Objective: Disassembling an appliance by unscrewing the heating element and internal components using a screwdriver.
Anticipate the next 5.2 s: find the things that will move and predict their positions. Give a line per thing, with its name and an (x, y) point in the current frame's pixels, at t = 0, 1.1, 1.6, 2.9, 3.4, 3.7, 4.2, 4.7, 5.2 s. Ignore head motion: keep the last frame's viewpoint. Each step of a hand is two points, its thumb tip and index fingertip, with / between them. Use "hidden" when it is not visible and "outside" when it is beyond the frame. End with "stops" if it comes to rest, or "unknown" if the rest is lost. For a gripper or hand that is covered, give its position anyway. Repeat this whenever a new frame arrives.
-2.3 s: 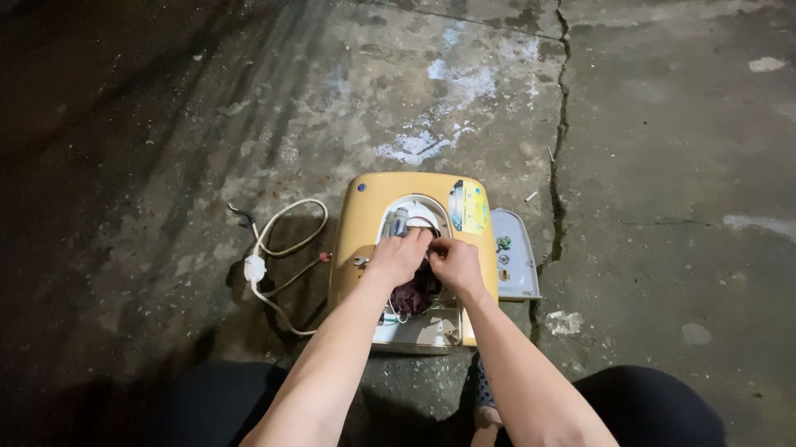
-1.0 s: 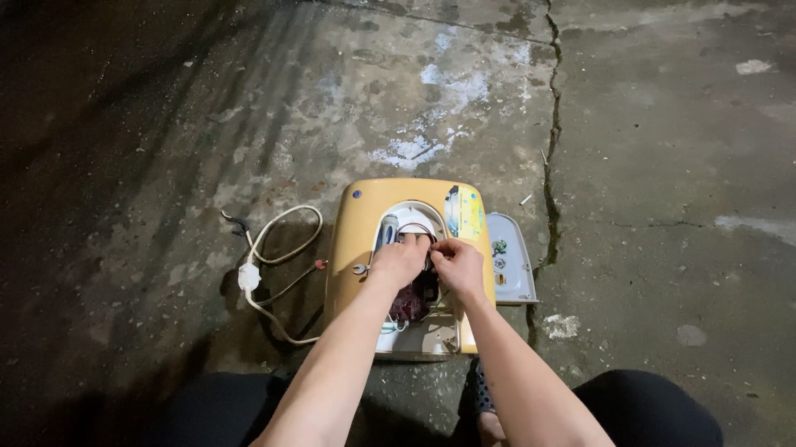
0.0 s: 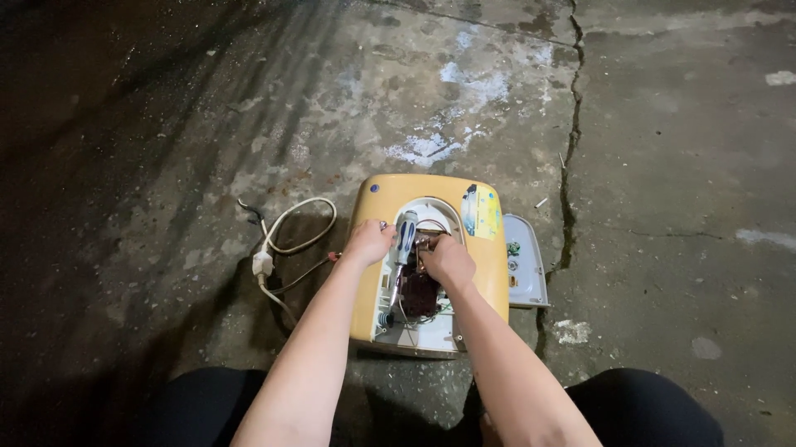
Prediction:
small silver wrench: (382, 226) (431, 221) (404, 225) (376, 245) (374, 251) (380, 256) (374, 248) stops
metal clamp bracket: (422, 248) (422, 248) (422, 248) (422, 248) (422, 248) (422, 248) (422, 248) (429, 248) (516, 244)
left hand: (394, 230)/(391, 244) (445, 238)/(445, 230) (421, 233)/(417, 232) (385, 254)/(379, 256) (388, 264)/(379, 264) (387, 262)/(380, 264) (384, 259)/(377, 258) stops
right hand: (423, 255)/(433, 249) (446, 219)/(439, 226) (544, 301)/(531, 297) outside unknown

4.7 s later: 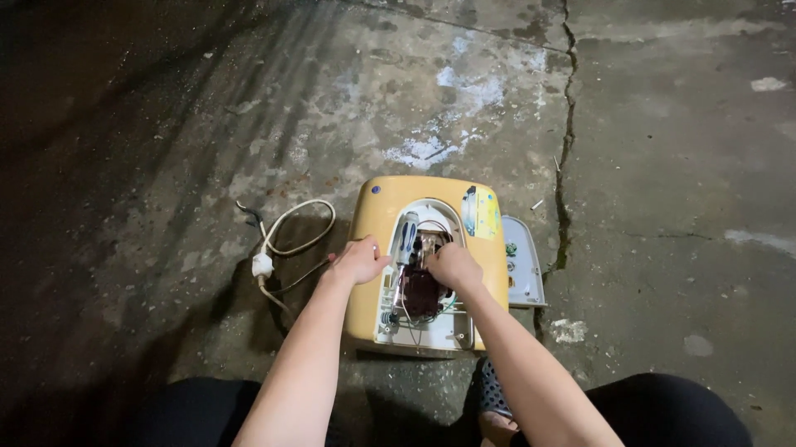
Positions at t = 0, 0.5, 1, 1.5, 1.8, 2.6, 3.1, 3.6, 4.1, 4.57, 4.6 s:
blue and grey screwdriver: (407, 242) (407, 242) (407, 242) (407, 242) (407, 242) (404, 230) (385, 236) (390, 243) (401, 248) stops
small silver wrench: (374, 250) (371, 250) (364, 243) (363, 239) (374, 244) (393, 242) (370, 252) (383, 254) (404, 262) (414, 265) (414, 267)
metal clamp bracket: (428, 248) (513, 244) (506, 322) hidden hidden hidden hidden hidden hidden hidden hidden
left hand: (385, 261)/(377, 261) (384, 262)/(373, 262) (384, 251)/(363, 263) (388, 245)/(367, 260) (396, 250)/(376, 260) (406, 247)/(390, 253) (388, 254)/(376, 259) (398, 263)/(384, 267) (411, 269)/(408, 273) stops
right hand: (433, 261)/(437, 269) (528, 232)/(520, 234) (511, 308)/(508, 322) (525, 265)/(527, 269) (452, 240)/(450, 235) (433, 264)/(432, 263) (429, 261)/(428, 263) (426, 260)/(426, 261) (427, 292)/(427, 282) (427, 285)/(424, 277) (427, 284)/(426, 276)

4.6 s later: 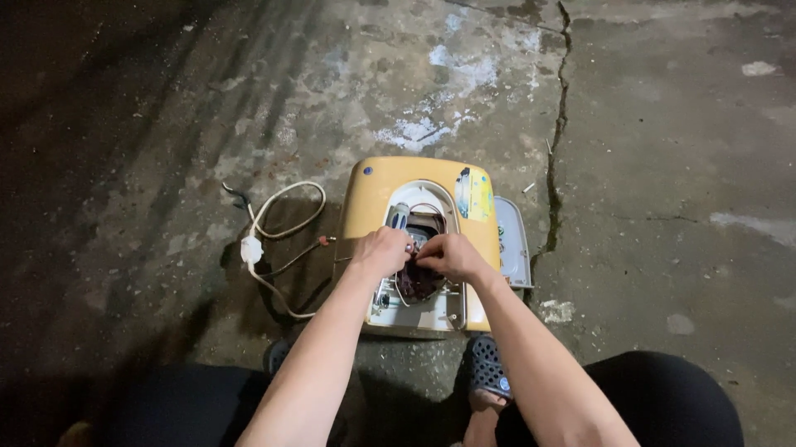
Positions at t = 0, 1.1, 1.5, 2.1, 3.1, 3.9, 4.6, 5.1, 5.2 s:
small silver wrench: (409, 248) (405, 274) (403, 259) (402, 236) (372, 255) (379, 220) (447, 205) (445, 214) (445, 214)
left hand: (407, 255)/(406, 254) (399, 307)/(400, 288) (400, 288)/(406, 277) (411, 256)/(406, 248) (374, 261)/(364, 264) (385, 231)/(377, 242) (406, 248)/(401, 219) (396, 248)/(405, 235) (400, 246)/(403, 240)
right hand: (422, 265)/(420, 258) (456, 287)/(447, 276) (433, 278)/(437, 276) (430, 290)/(424, 241) (415, 303)/(403, 253) (390, 281)/(390, 266) (448, 234)/(458, 241) (444, 239)/(455, 236) (414, 281)/(418, 255)

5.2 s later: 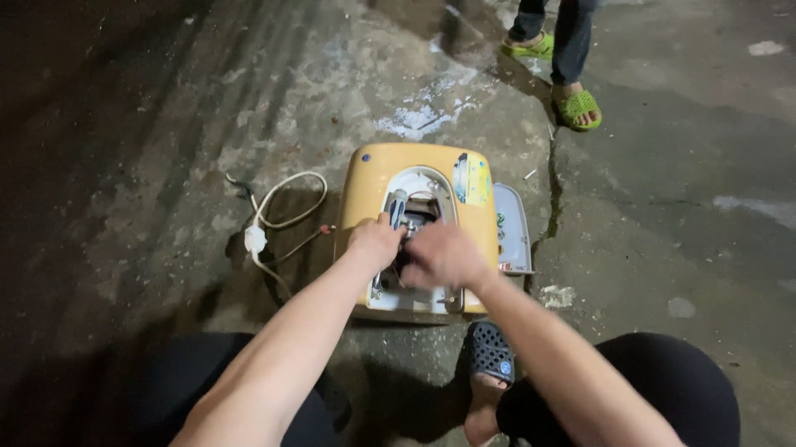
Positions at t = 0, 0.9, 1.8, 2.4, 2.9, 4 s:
blue and grey screwdriver: (396, 211) (389, 235) (421, 220) (380, 242) (351, 239) (355, 288)
maroon thermostat and heating element assembly: (408, 263) (411, 266) (403, 268) (403, 268) (401, 249) (400, 241)
left hand: (395, 240)/(398, 235) (385, 260)/(386, 238) (393, 225)/(404, 220) (398, 248)/(392, 212) (385, 242)/(366, 227) (372, 267)/(382, 240)
right hand: (407, 272)/(411, 247) (404, 304)/(395, 289) (506, 173)/(453, 158) (389, 221)/(387, 178) (387, 273)/(386, 274) (387, 267)/(390, 261)

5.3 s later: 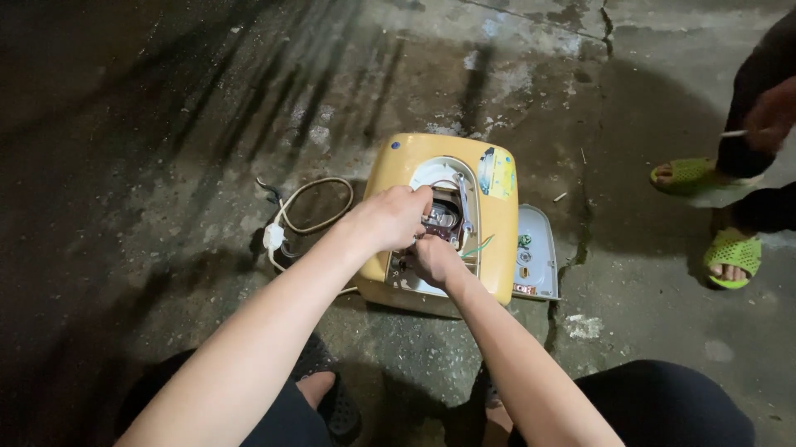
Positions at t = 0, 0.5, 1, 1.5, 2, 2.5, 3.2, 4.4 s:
blue and grey screwdriver: (419, 227) (416, 233) (414, 238) (414, 229) (409, 236) (417, 227) hidden (427, 197)
left hand: (420, 232)/(423, 212) (438, 230)/(420, 207) (424, 212)/(409, 207) (396, 235)/(415, 212) (419, 221)/(399, 208) (411, 231)/(426, 209) (431, 214)/(426, 210) (419, 197)/(418, 191)
right hand: (415, 261)/(422, 256) (407, 267)/(417, 263) (408, 260)/(418, 258) (415, 258)/(421, 254) (401, 258)/(412, 258) (407, 251)/(416, 248) (398, 232)/(391, 205) (423, 213)/(422, 199)

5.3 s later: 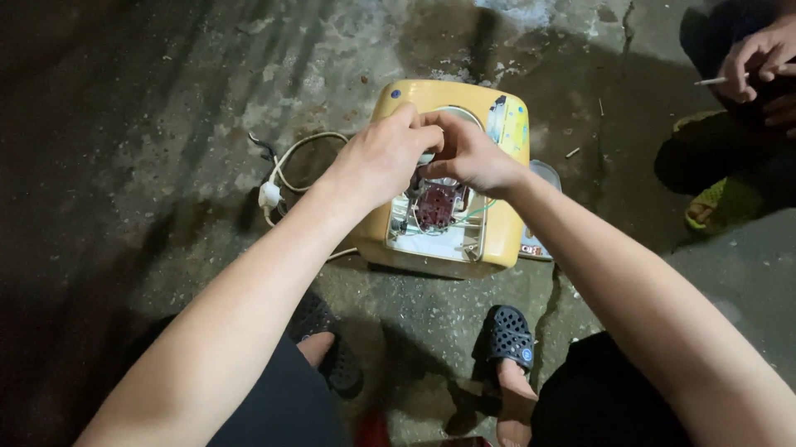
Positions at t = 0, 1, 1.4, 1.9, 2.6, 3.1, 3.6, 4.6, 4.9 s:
blue and grey screwdriver: (424, 159) (416, 157) (423, 164) (425, 162) (424, 183) (415, 205) stops
left hand: (414, 155)/(427, 143) (420, 169)/(430, 158) (426, 172)/(434, 156) (433, 173)/(432, 161) (418, 182)/(439, 159) (444, 179)/(402, 162) (439, 176)/(405, 167) (430, 183)/(400, 168) (408, 191)/(418, 165)
right hand: (418, 178)/(414, 131) (413, 188)/(418, 157) (418, 189)/(418, 157) (415, 184)/(415, 142) (428, 205)/(421, 178) (423, 233)/(432, 215) (429, 218)/(433, 209) stops

